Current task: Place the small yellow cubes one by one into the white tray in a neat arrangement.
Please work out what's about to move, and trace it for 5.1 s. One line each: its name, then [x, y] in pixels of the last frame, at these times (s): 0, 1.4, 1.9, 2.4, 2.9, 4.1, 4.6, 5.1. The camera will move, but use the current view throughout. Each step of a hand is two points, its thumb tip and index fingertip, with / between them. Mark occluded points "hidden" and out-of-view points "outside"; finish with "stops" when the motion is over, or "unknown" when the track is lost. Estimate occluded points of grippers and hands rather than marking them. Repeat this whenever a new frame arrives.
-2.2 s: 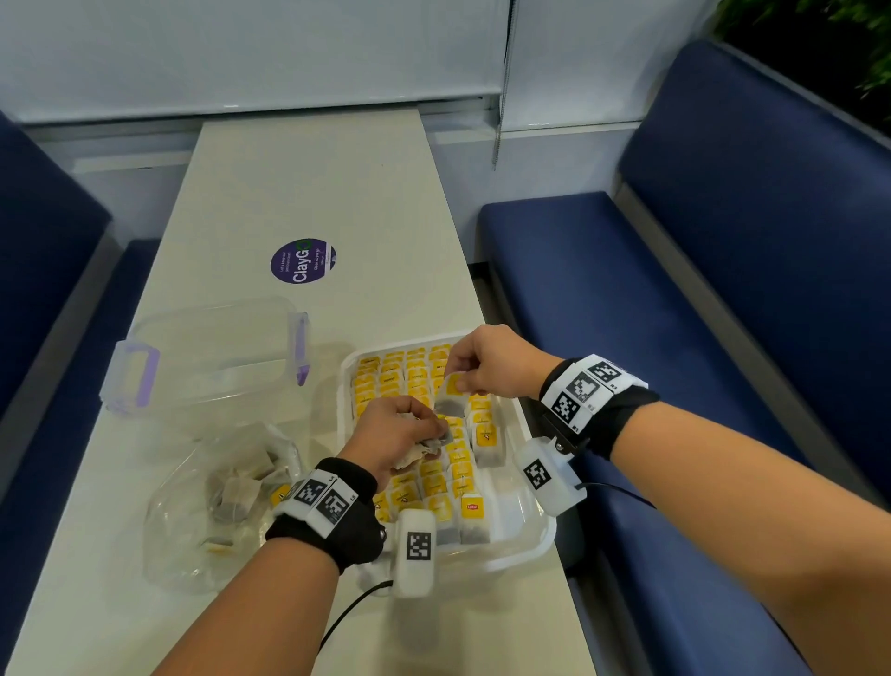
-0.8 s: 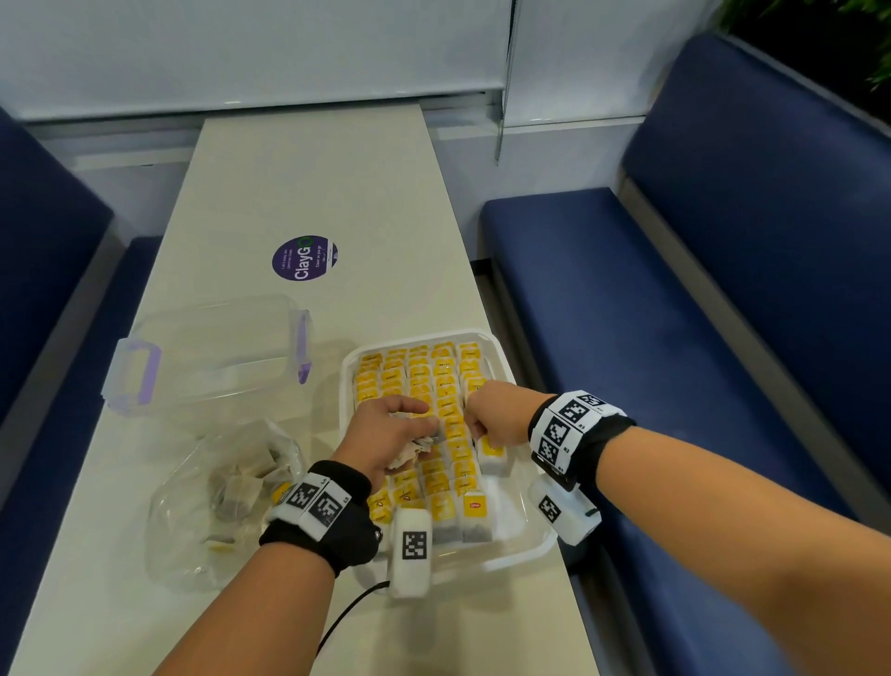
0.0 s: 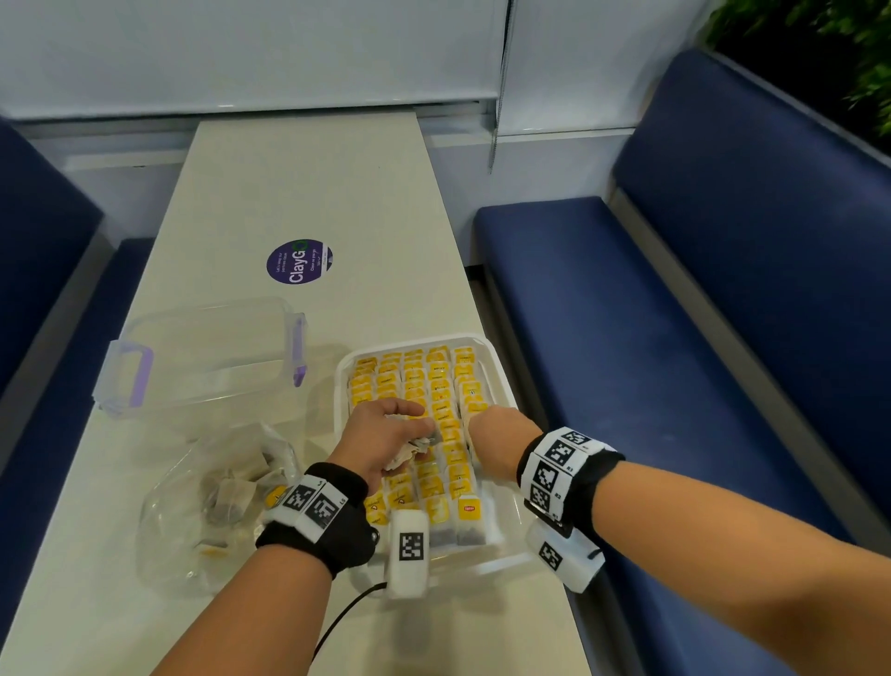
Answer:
yellow-tagged tea bag: hidden [428, 408] [439, 390] [426, 402] [429, 400] [439, 410] [490, 459] [487, 461]
left hand: [436, 421]/[424, 413] [423, 403]/[418, 397] [430, 422]/[424, 375] [438, 411]/[431, 414] [443, 414]/[435, 406] [455, 422]/[445, 428] [434, 431]/[424, 413] [431, 426]/[422, 412]
right hand: [484, 448]/[487, 452] [426, 399]/[423, 383] [443, 381]/[429, 384] [421, 404]/[415, 392] [429, 391]/[432, 388] [438, 403]/[431, 408] [489, 443]/[477, 451] [487, 435]/[478, 440]

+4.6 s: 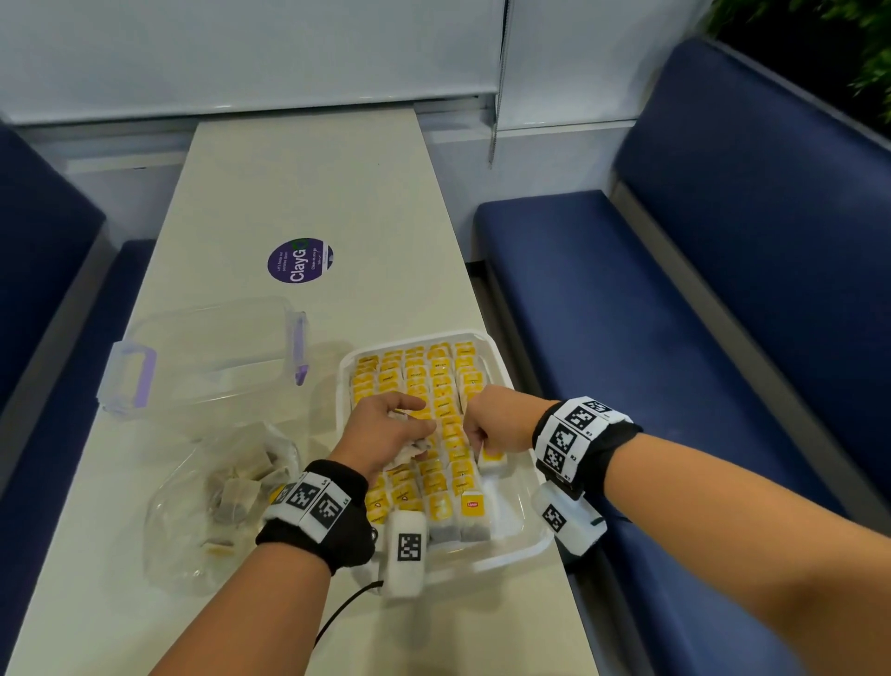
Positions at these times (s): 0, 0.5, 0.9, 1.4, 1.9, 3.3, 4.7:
yellow-tagged tea bag: hidden hidden hidden [428, 416] [436, 410] [461, 430] [462, 426]
left hand: [437, 428]/[426, 410] [433, 423]/[424, 409] [434, 420]/[424, 410] [417, 399]/[415, 388] [413, 410]/[421, 383] [433, 397]/[435, 407] [454, 434]/[449, 437]
right hand: [492, 439]/[480, 447] [490, 431]/[481, 437] [490, 430]/[483, 439] [436, 413]/[416, 389] [449, 385]/[429, 366] [457, 426]/[454, 417] [462, 399]/[450, 408]

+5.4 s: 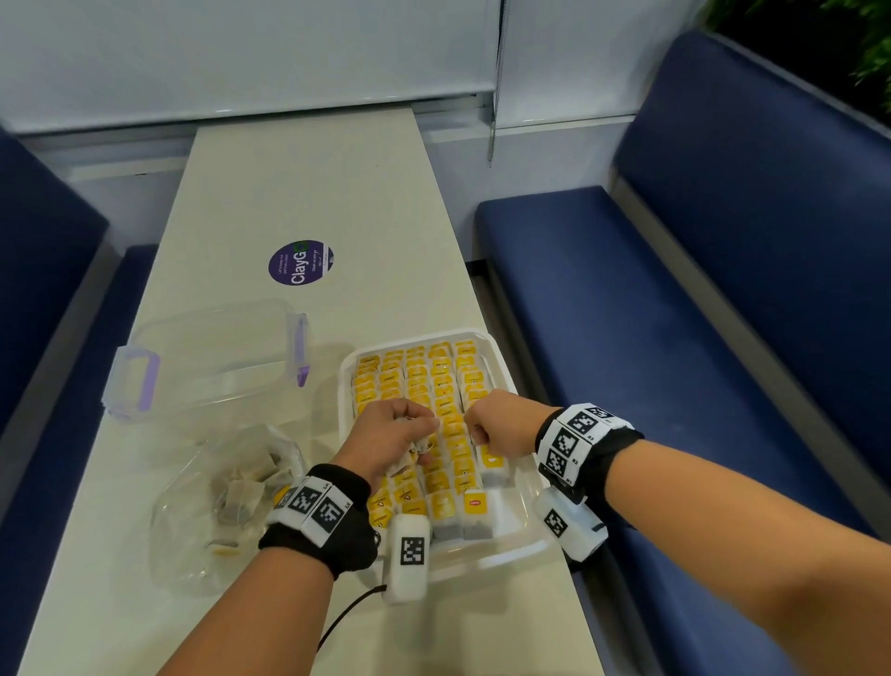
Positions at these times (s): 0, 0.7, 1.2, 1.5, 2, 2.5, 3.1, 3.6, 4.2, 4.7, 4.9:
bunch of tea bags: [414, 450] [405, 443] [414, 434] [417, 431] hidden hidden hidden [419, 448] [413, 445] [404, 434] [401, 430]
yellow-tagged tea bag: hidden [426, 420] [442, 387] [434, 389] [434, 387] [440, 409] [502, 485] [499, 475] stops
left hand: [436, 423]/[433, 423] [386, 357]/[432, 394] [433, 370]/[437, 373] [440, 389]/[436, 396] [448, 399]/[448, 397] [455, 418]/[448, 427] [442, 425]/[441, 418] [437, 413]/[438, 412] [427, 403]/[429, 408] [409, 412]/[422, 399] [403, 383]/[419, 392]
right hand: [496, 433]/[486, 446] [419, 447]/[403, 428] [443, 385]/[441, 379] [438, 388]/[437, 371] [440, 382]/[434, 366] [443, 396]/[439, 400] [498, 465]/[488, 473] [501, 450]/[491, 457] [502, 483]/[495, 473] [498, 484]/[493, 464] [439, 419]/[445, 410]

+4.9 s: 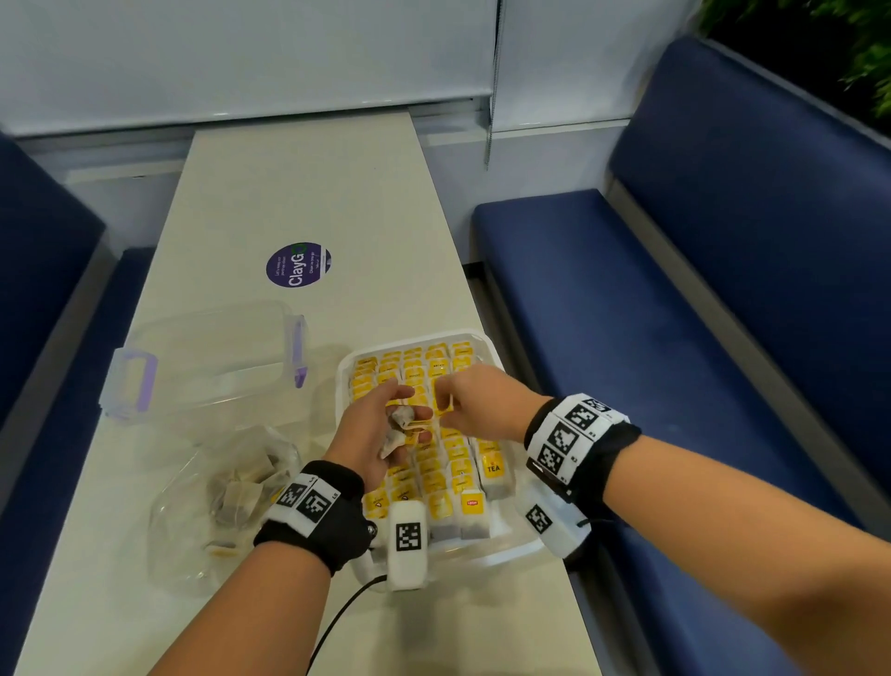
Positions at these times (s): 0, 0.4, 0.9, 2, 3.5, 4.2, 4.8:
bunch of tea bags: [398, 431] [401, 438] [414, 438] [413, 438] hidden [416, 449] [411, 446]
yellow-tagged tea bag: hidden [414, 407] [435, 392] [434, 403] [446, 411] [500, 489] [501, 484]
left hand: [401, 384]/[416, 393] [410, 372]/[428, 388] [440, 398]/[441, 386] [434, 403]/[433, 402] [450, 402]/[434, 396] [429, 424]/[422, 416] [423, 420]/[424, 408]
right hand: [437, 420]/[442, 410] [419, 400]/[428, 409] [431, 369]/[435, 381] [449, 405]/[436, 373] [433, 401]/[444, 398] [499, 471]/[493, 474] [477, 459]/[470, 443]

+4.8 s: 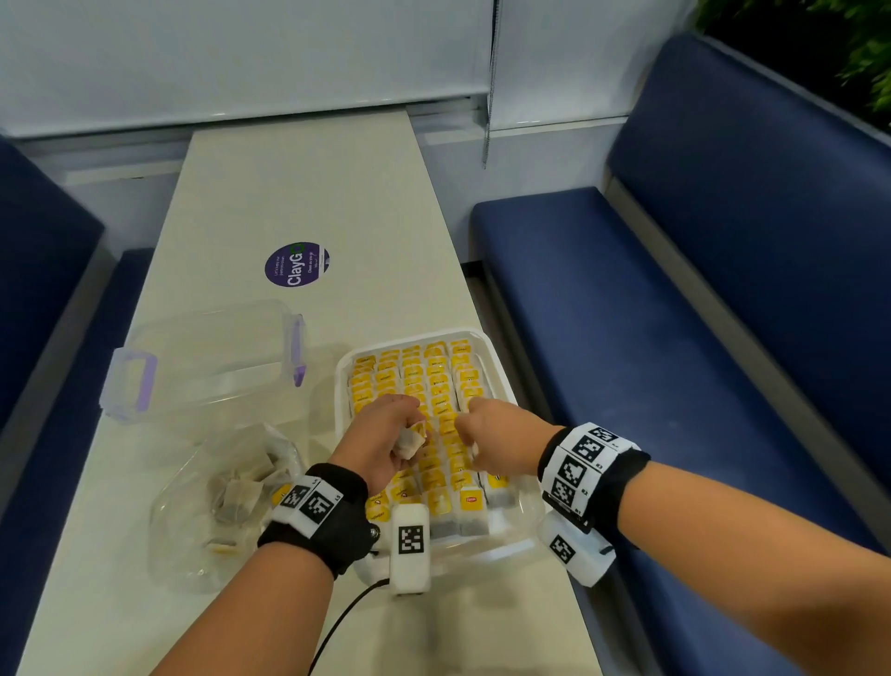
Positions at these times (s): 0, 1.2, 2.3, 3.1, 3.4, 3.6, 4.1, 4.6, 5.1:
yellow-tagged tea bag: hidden [428, 381] [438, 405] [450, 417] [453, 403] [454, 398] [454, 408] [494, 464] [502, 495]
left hand: [421, 417]/[422, 406] [440, 402]/[424, 391] [436, 383]/[434, 404] [444, 414]/[431, 405] [437, 393]/[444, 386] [447, 399]/[447, 394] [460, 414]/[457, 419] [459, 435]/[456, 430] [422, 421]/[434, 407]
right hand: [475, 456]/[468, 440] [436, 388]/[447, 383] [441, 415]/[452, 406] [453, 407]/[454, 402] [452, 395]/[460, 391] [453, 394]/[462, 388] [452, 400]/[445, 392] [489, 443]/[481, 451] [500, 472]/[492, 479]

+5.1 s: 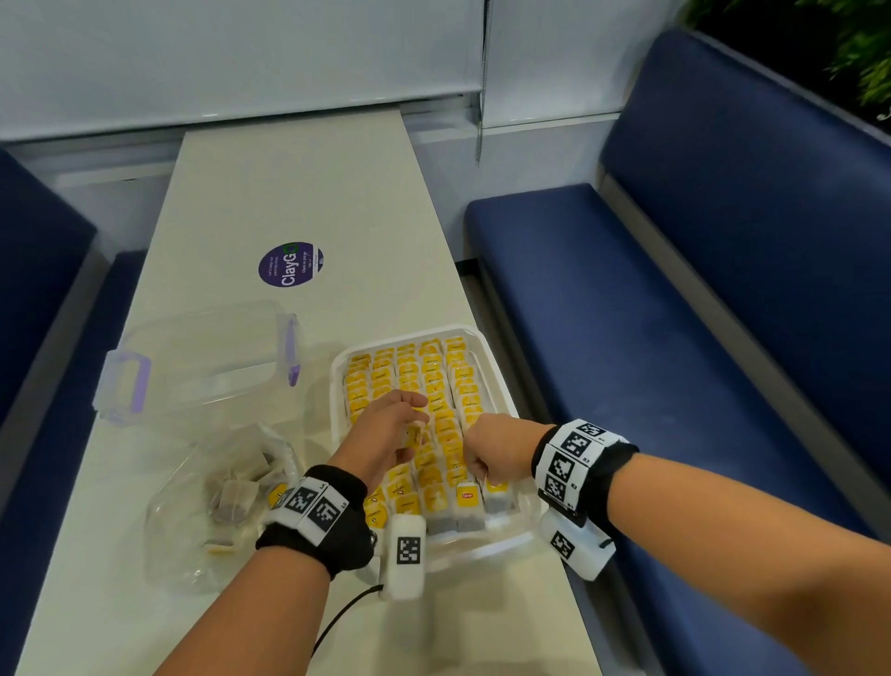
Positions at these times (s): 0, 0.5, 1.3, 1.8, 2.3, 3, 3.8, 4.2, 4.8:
yellow-tagged tea bag: [415, 435] [432, 411] [441, 393] [438, 393] [447, 407] [439, 398] [504, 511] [502, 516] hidden
left hand: [417, 418]/[429, 405] [423, 423]/[425, 376] [439, 403]/[443, 401] [432, 401]/[431, 401] [441, 410]/[439, 409] [440, 405]/[433, 403] [421, 433]/[425, 410] [421, 423]/[421, 409] [406, 423]/[405, 413]
right hand: [495, 467]/[488, 475] [432, 409]/[445, 402] [437, 403]/[436, 390] [441, 400]/[435, 380] [449, 379]/[448, 382] [429, 408]/[436, 388] [508, 483]/[499, 496] [509, 506]/[505, 500] [501, 502]/[500, 501]

